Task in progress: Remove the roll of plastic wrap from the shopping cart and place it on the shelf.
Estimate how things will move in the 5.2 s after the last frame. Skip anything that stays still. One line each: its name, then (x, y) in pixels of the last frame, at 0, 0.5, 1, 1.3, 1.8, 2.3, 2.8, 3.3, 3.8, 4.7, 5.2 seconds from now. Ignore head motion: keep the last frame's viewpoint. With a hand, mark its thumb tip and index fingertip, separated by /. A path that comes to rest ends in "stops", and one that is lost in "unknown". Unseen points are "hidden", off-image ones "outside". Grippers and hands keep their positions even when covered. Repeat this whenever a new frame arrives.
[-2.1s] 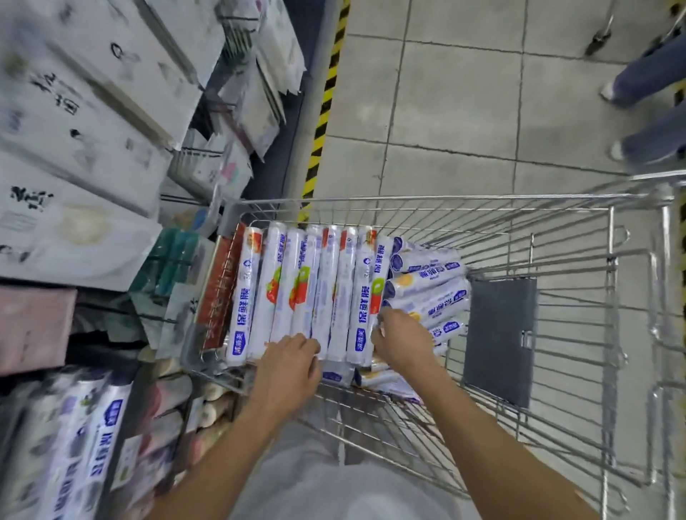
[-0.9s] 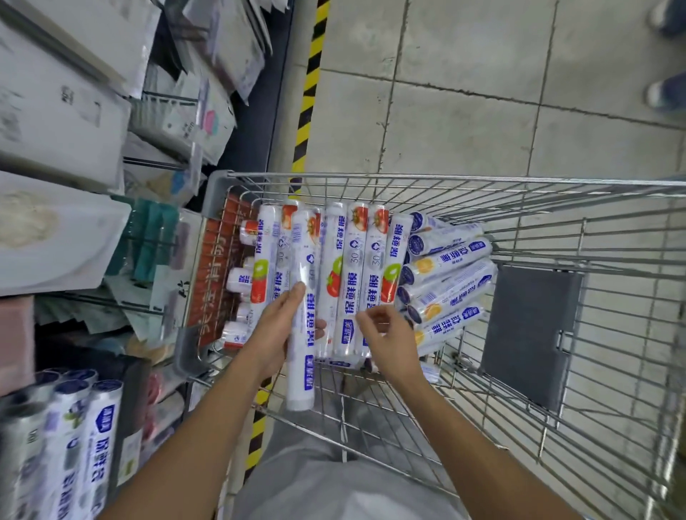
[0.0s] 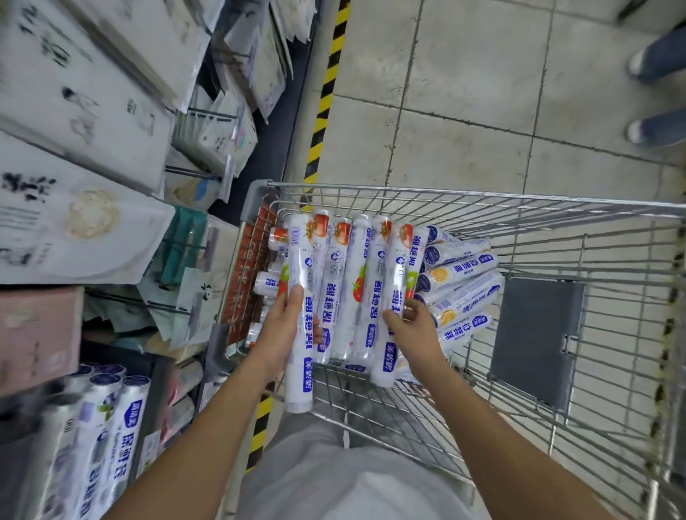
white plastic wrap roll: (300, 313) (288, 350) (287, 477) outside outside outside outside outside outside outside outside
white plastic wrap roll: (393, 305) (417, 335) (416, 409) (371, 517) outside outside outside outside outside outside outside
left hand: (301, 288)/(312, 296) (285, 317)/(310, 340) (265, 455)/(302, 446) outside outside outside outside outside outside outside outside
right hand: (384, 310)/(397, 303) (413, 310)/(410, 305) (405, 377)/(386, 388) (346, 506)/(339, 484) outside outside outside outside outside outside outside

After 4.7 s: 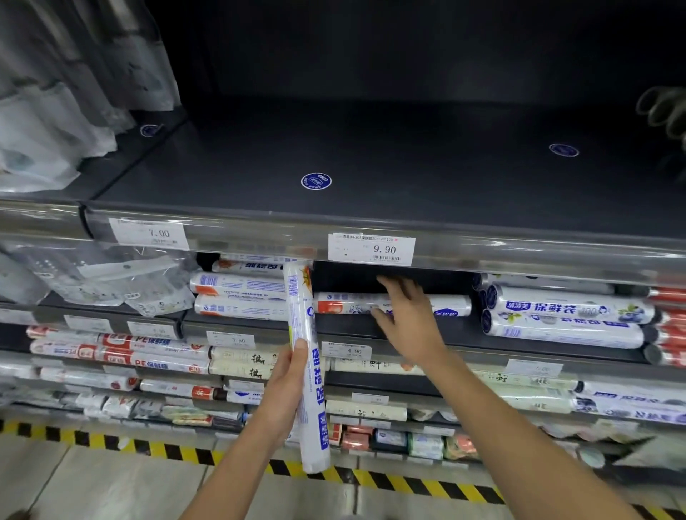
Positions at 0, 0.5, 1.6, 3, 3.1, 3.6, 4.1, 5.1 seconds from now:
white plastic wrap roll: (307, 367) (335, 328) (388, 283) hidden hidden hidden hidden hidden
left hand: (303, 340)/(308, 335) (351, 343)/(360, 343) (303, 351)/(304, 332) outside outside outside outside outside
right hand: (375, 309)/(381, 279) (353, 362)/(356, 335) (397, 328)/(393, 306) outside outside outside outside outside

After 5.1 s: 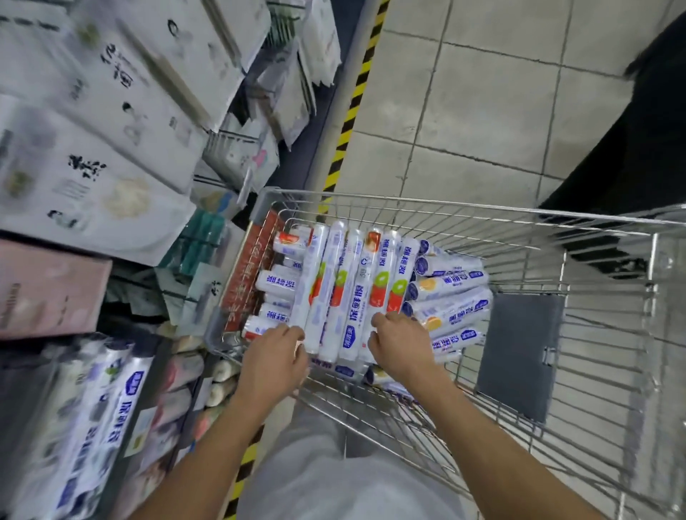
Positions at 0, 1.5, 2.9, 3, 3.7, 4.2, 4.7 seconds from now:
white plastic wrap roll: (308, 281) (274, 319) (264, 335) (270, 345) (197, 519) outside outside
white plastic wrap roll: (325, 287) (325, 287) (333, 319) (341, 331) outside outside outside
left hand: (299, 352)/(298, 345) (255, 288)/(269, 292) (252, 321)/(268, 321) (257, 342)/(276, 341) outside outside unknown
right hand: (378, 330)/(379, 326) (267, 299)/(272, 296) (323, 304)/(316, 308) (328, 308)/(317, 322) outside/(215, 510) outside unknown

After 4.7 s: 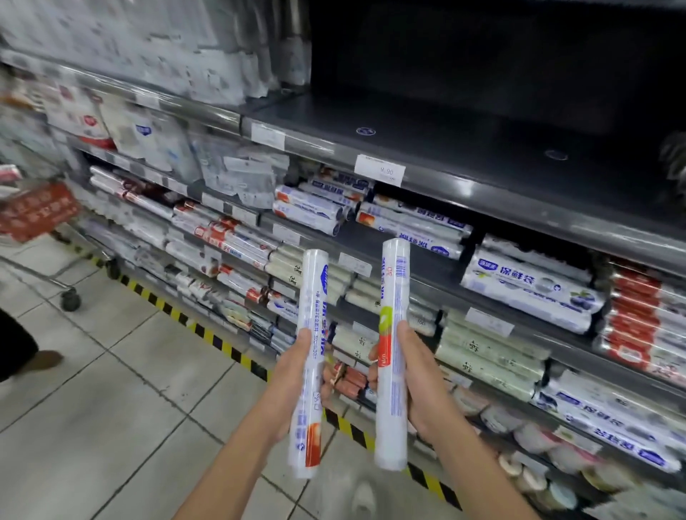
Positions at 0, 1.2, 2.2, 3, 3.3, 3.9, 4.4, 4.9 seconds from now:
white plastic wrap roll: (310, 363) (318, 254) (330, 263) (396, 251) (398, 257) (397, 260) (395, 255) (395, 255)
white plastic wrap roll: (392, 354) (387, 268) (402, 256) (412, 241) stops
left hand: (312, 330)/(328, 359) (323, 217)/(324, 242) (332, 220)/(339, 241) (352, 256)/(356, 238) (342, 267)/(349, 250) (341, 261)/(349, 249) (345, 301)/(348, 304) (370, 404)/(371, 410)
right hand: (399, 326)/(378, 343) (376, 227)/(378, 237) (373, 233)/(385, 222) (381, 239)/(389, 222) (387, 246)/(391, 228) (389, 261)/(395, 246) (381, 347)/(386, 346) outside/(374, 519)

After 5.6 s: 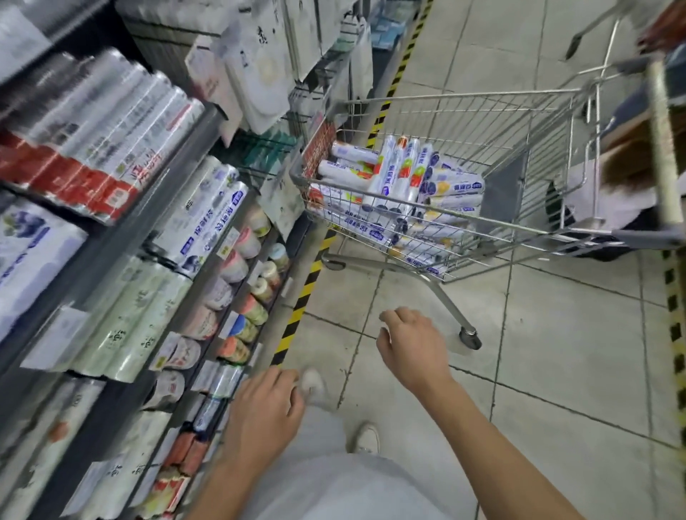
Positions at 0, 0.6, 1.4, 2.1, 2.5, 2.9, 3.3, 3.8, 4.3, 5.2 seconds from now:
white plastic wrap roll: (379, 174) (379, 174) (379, 174) (374, 170) (348, 145) (341, 151) (333, 154) (334, 140) (341, 156) outside
white plastic wrap roll: (392, 176) (392, 176) (392, 176) (392, 176) (392, 176) (392, 179) (382, 175) (388, 146) (398, 137) (211, 381)
left hand: (292, 392)/(292, 393) (331, 206)/(332, 203) (371, 161)/(372, 158) (336, 158)/(335, 167) (352, 139)/(354, 143) (347, 137)/(349, 149) (339, 139)/(341, 152) (340, 124)/(344, 135) (334, 132)/(350, 154) outside/(186, 508)
right hand: (389, 339)/(389, 332) (395, 247)/(394, 235) (414, 152)/(414, 152) (366, 168)/(379, 170) (351, 147)/(353, 142) (382, 170)/(394, 172) (372, 165)/(386, 168) (384, 125)/(381, 132) (395, 102)/(390, 138) (153, 371)/(192, 398)

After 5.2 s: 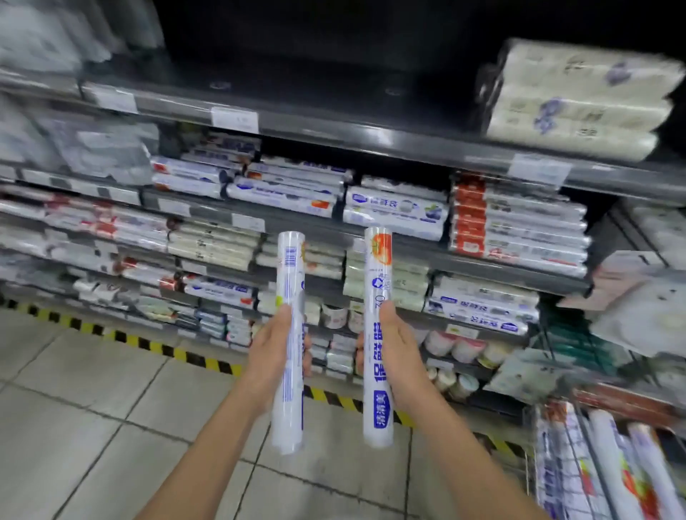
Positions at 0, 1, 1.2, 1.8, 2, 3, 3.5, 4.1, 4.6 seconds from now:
white plastic wrap roll: (289, 342) (196, 239) (194, 225) (184, 207) (187, 207) (214, 204) (257, 195) (270, 203) (275, 203)
white plastic wrap roll: (377, 337) (253, 227) (258, 210) (267, 200) (268, 201) (267, 181) stops
left hand: (292, 308)/(306, 341) (195, 213)/(209, 240) (194, 201)/(209, 228) (188, 185)/(201, 207) (191, 184)/(204, 206) (211, 189)/(224, 196) (223, 204)/(223, 196) (215, 216)/(217, 208) (217, 213)/(218, 208)
right hand: (384, 300)/(362, 328) (251, 204)/(247, 226) (250, 197)/(255, 205) (260, 208)/(267, 195) (264, 211)/(270, 197) (232, 197)/(241, 191) (254, 201)/(261, 186) (270, 211)/(273, 194) (277, 209)/(283, 199)

